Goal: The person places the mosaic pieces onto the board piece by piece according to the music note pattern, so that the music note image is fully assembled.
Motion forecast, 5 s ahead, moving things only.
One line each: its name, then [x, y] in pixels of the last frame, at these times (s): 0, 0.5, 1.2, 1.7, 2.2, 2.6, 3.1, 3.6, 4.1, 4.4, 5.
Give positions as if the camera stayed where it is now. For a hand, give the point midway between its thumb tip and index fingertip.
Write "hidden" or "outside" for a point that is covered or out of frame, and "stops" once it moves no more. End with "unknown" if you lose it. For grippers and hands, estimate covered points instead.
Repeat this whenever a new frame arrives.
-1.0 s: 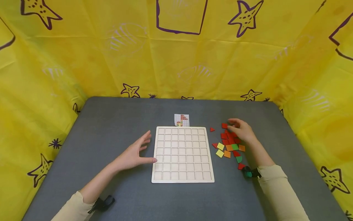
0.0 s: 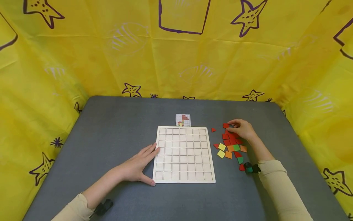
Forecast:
red square tile: [226, 126] [221, 124] [192, 129] [185, 131] stops
red triangle tile: [213, 130] [213, 130] [213, 130] [213, 130] [213, 130] [213, 130] [213, 130] [213, 130] [213, 129] [211, 126] [192, 128]
right hand: [227, 127] [220, 126] [191, 132] [183, 132] [182, 131] [188, 128] [211, 126] [211, 130] [211, 131] [208, 127] [189, 130]

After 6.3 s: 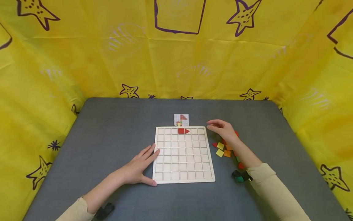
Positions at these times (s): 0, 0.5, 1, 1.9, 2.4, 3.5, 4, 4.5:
red square tile: [235, 134] [235, 134] [235, 134] [214, 127] [186, 135] [181, 137] stops
right hand: [206, 125] [229, 132] [237, 134] [214, 130] [186, 136] [202, 127] [229, 135] [236, 140]

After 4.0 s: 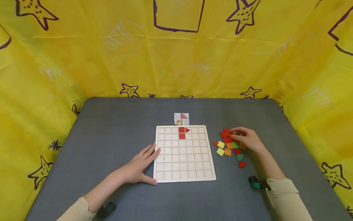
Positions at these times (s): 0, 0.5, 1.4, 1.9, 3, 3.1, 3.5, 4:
red square tile: [231, 139] [231, 139] [231, 139] [222, 128] [190, 135] stops
right hand: [230, 134] [237, 138] [232, 140] [222, 131] [189, 137] [189, 137] [188, 137] [194, 132]

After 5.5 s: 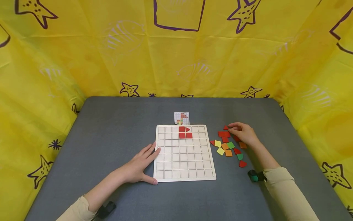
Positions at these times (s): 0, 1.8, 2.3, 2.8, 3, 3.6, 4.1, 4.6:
red triangle tile: [226, 128] [221, 128] [212, 126] [198, 134] [195, 135] stops
right hand: [228, 129] [220, 129] [209, 128] [195, 136] [194, 136] [198, 132] [221, 133] [226, 137]

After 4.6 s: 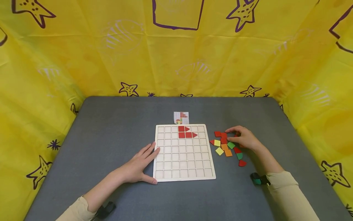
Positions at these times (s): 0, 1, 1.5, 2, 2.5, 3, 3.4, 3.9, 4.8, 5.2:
red square tile: [224, 135] [208, 130] [186, 140] [182, 141] stops
red square tile: [217, 134] [217, 134] [217, 134] [217, 134] [217, 134] [217, 134] [216, 134] [216, 132] [195, 137] [189, 141]
right hand: [226, 136] [208, 132] [187, 142] [182, 143] [197, 133] [215, 132] [219, 134] [217, 135] [195, 139] [189, 142]

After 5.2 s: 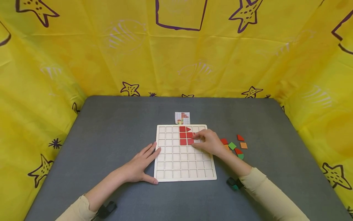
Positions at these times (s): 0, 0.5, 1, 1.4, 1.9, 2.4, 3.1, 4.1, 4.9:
red square tile: [224, 141] [224, 141] [224, 141] [224, 141] [224, 141] [224, 140] [208, 137] [197, 142] [197, 142]
right hand: [190, 143] [191, 141] [213, 138] [220, 139] [225, 141] [224, 142] [208, 140] [198, 141] [216, 143]

